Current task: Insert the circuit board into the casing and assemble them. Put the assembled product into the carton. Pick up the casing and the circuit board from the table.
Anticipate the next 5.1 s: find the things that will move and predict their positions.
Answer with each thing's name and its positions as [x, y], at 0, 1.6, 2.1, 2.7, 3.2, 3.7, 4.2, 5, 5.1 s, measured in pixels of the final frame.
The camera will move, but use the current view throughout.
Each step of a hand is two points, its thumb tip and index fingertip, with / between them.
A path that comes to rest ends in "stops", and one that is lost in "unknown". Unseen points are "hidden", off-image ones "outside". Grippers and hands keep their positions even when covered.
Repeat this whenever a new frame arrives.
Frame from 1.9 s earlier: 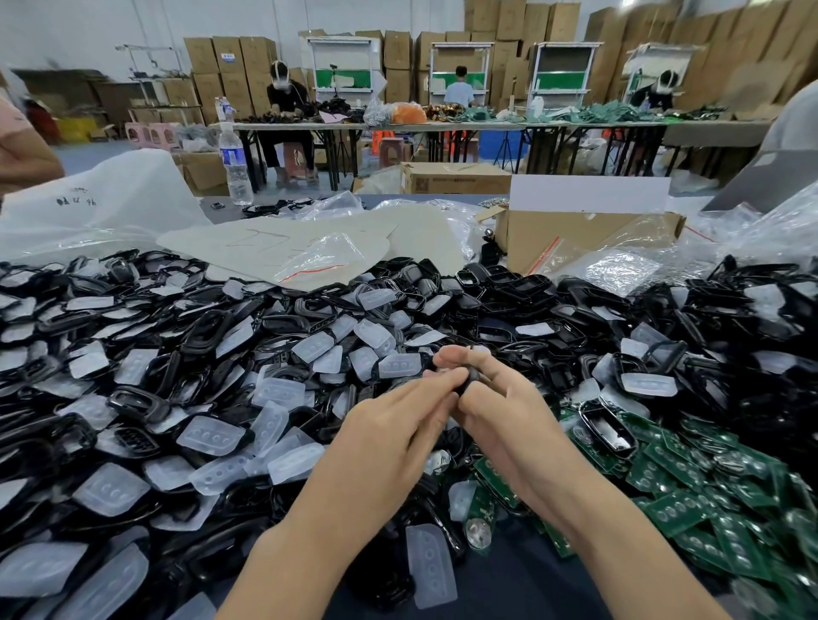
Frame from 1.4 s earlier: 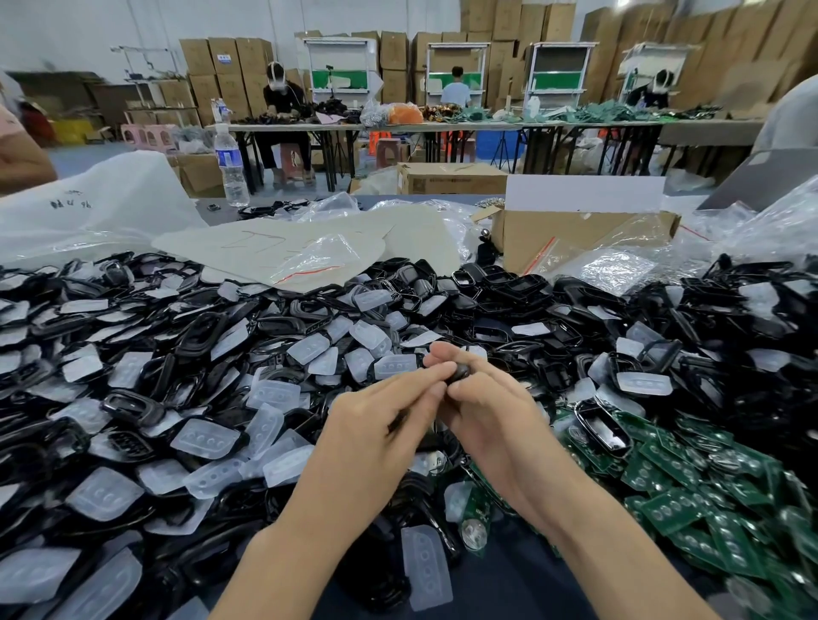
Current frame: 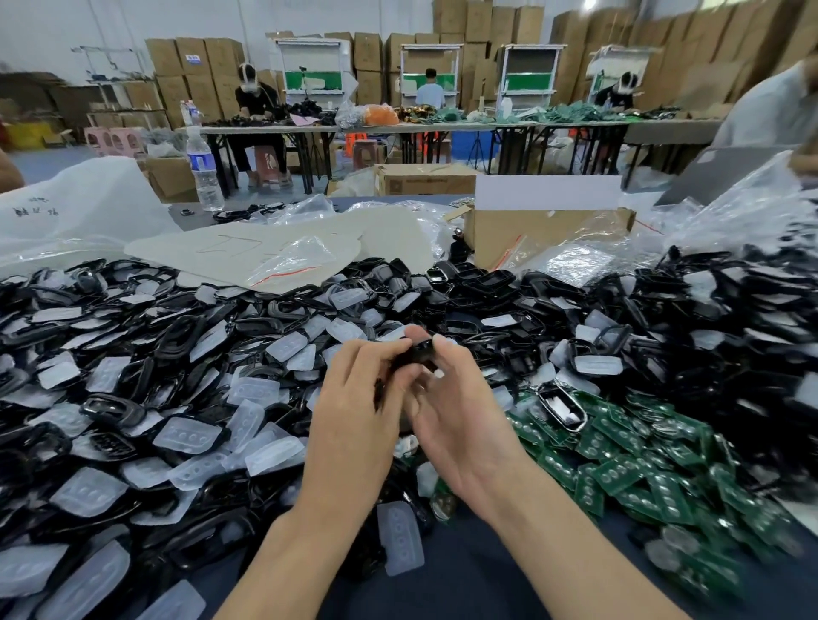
green circuit board: hidden hidden hidden hidden [447, 431] [385, 382] [328, 336] [330, 342] [339, 342]
left hand: [414, 366]/[413, 346] outside [519, 495]/[532, 460] [500, 471]/[487, 457] [459, 439]/[454, 429] [424, 395]/[422, 400] [336, 340]/[335, 334] [328, 344]/[328, 330] [334, 346]/[328, 327]

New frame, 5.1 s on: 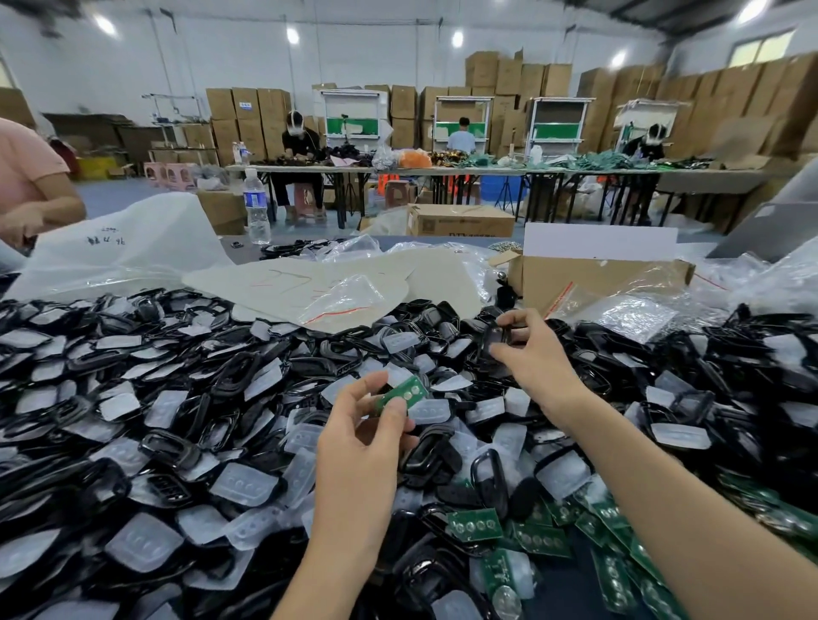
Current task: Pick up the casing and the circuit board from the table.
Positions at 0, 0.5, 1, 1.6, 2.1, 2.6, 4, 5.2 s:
green circuit board: [403, 395] [435, 412] [434, 417] [438, 420] [442, 419] [442, 418] [647, 378] outside
black casing half: [496, 343] [486, 413] [445, 415] [444, 415] [448, 415] [447, 415] [638, 386] outside
left hand: [397, 399]/[393, 378] [426, 405]/[439, 381] [423, 410]/[423, 400] [428, 413]/[432, 403] [435, 413]/[436, 405] [438, 412]/[433, 400] [492, 468]/[500, 447] [258, 428]/[277, 424]
right hand: [491, 346]/[495, 323] [489, 393]/[467, 385] [449, 435]/[434, 399] [442, 438]/[424, 399] [443, 436]/[429, 401] [446, 433]/[429, 400] [646, 390]/[622, 374] outside

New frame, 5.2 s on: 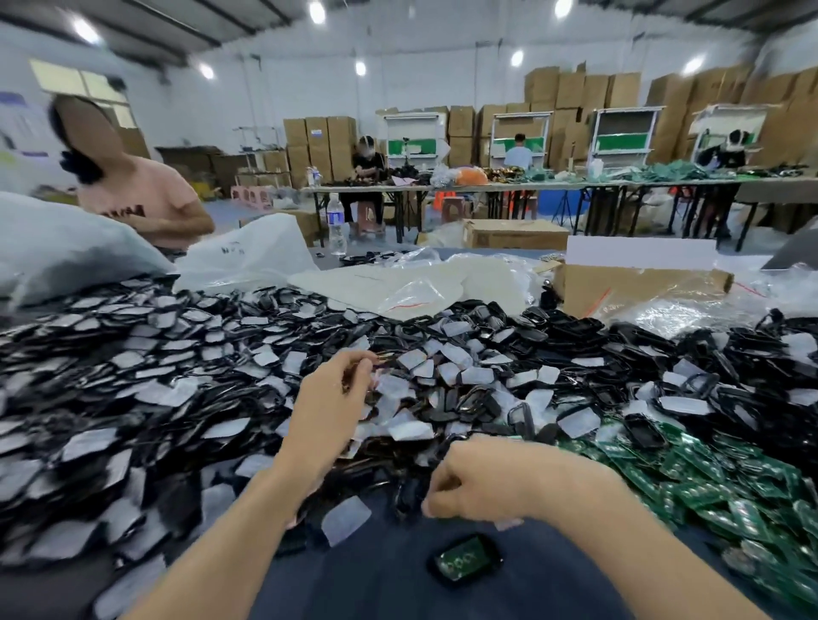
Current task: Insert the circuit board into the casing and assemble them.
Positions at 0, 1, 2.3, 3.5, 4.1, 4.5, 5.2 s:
black casing half with translucent button pad: hidden hidden [267, 296] [517, 381] [520, 387] [510, 385] [504, 389]
left hand: [366, 361]/[376, 360] [165, 337]/[165, 344] [267, 295]/[254, 295] [493, 379]/[509, 368] [498, 382]/[513, 371] [498, 380]/[504, 374] [504, 381]/[508, 380]
right hand: [420, 503]/[432, 509] [272, 320]/[262, 320] [283, 284]/[277, 286] [512, 377]/[509, 370] [508, 385]/[505, 375] [514, 380]/[505, 368] [513, 387]/[503, 380]

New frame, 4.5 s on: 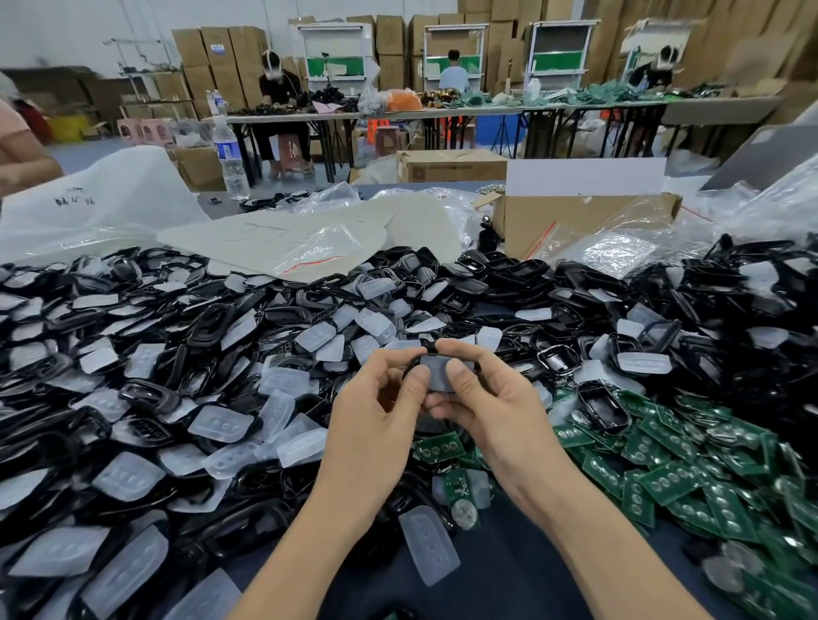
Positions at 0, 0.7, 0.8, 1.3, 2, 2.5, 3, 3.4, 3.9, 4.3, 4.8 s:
green circuit board: [392, 617] [392, 617] [392, 617] [392, 617] [392, 617] [392, 617] [392, 617] [381, 613] [457, 364] [448, 365] [446, 370]
black casing half: [397, 615] [397, 615] [397, 615] [397, 615] [397, 615] [397, 615] [397, 615] [385, 610] [465, 363] [453, 364] [452, 368]
black casing half with translucent button pad: [441, 373] [432, 380] [435, 380] [439, 384] [429, 383] [424, 393] [310, 415] [287, 421] [343, 353] [353, 354] [381, 348]
left hand: [424, 368]/[432, 360] [432, 370]/[436, 369] [428, 371]/[438, 368] [425, 386]/[436, 366] [435, 387]/[428, 375] [423, 403]/[418, 380] [310, 413]/[300, 408] [285, 423]/[279, 414] [345, 350]/[337, 358] [365, 346]/[375, 349] [385, 354]/[395, 336]
right hand: [446, 365]/[432, 351] [445, 374]/[430, 367] [448, 373]/[434, 366] [451, 377]/[434, 369] [440, 379]/[427, 369] [437, 386]/[419, 377] [361, 492]/[369, 494] outside/[367, 604] [444, 364]/[438, 349] [443, 350]/[425, 344] [432, 359]/[436, 346]

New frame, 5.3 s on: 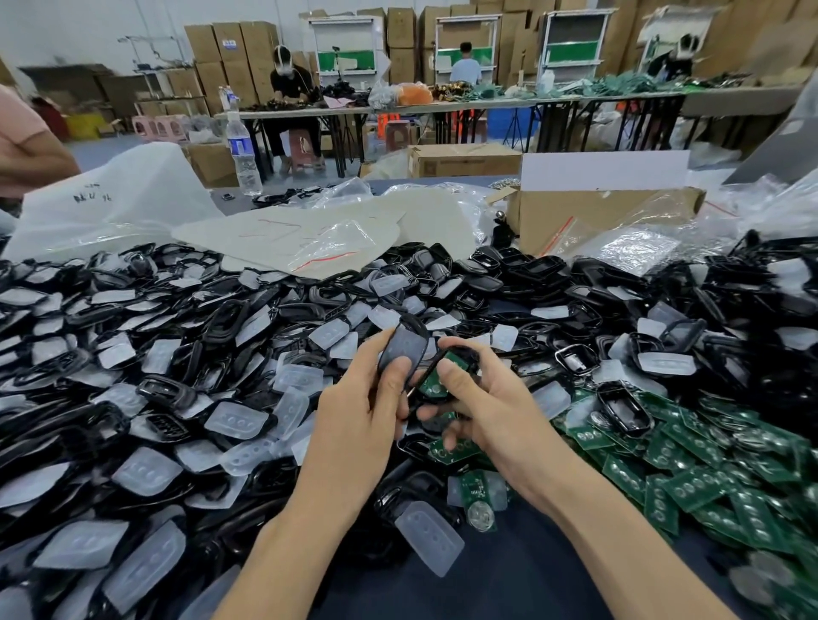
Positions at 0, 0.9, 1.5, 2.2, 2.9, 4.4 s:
black casing half with translucent button pad: [405, 350] [409, 357] [418, 355] [437, 361] [438, 362] [444, 354]
left hand: [405, 361]/[415, 334] [412, 374]/[410, 333] [408, 370]/[415, 323] [444, 393]/[441, 348] [436, 378]/[434, 363] [439, 372]/[438, 365]
right hand: [435, 362]/[432, 346] [431, 381]/[420, 351] [429, 373]/[416, 365] [454, 347]/[436, 353] [451, 347]/[429, 355] [455, 337]/[426, 351]

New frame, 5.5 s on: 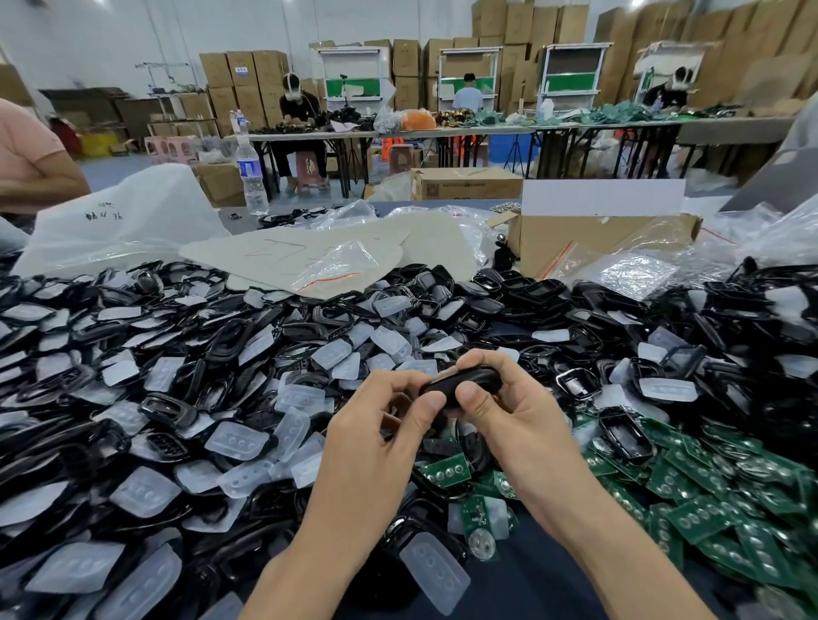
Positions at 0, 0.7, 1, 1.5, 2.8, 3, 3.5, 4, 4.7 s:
black casing half: [460, 389] [430, 385] [436, 386] [436, 390] [428, 387] [434, 385] [425, 390] [421, 398] [432, 380]
black casing half with translucent button pad: [458, 381] [428, 379] [435, 380] [434, 383] [427, 382] [432, 380] [424, 385] [416, 394] [430, 375]
left hand: [438, 392]/[440, 381] [398, 389]/[422, 377] [407, 391]/[423, 377] [409, 392]/[421, 369] [400, 392]/[428, 366] [428, 393]/[435, 367] [422, 395]/[432, 378] [414, 367]/[414, 372] [417, 382]/[423, 357]
right hand: [458, 387]/[453, 371] [461, 370]/[432, 359] [468, 362]/[425, 363] [466, 366]/[420, 365] [461, 374]/[404, 371] [466, 373]/[415, 368] [448, 382]/[408, 367] [449, 368]/[410, 357] [461, 370]/[430, 360]

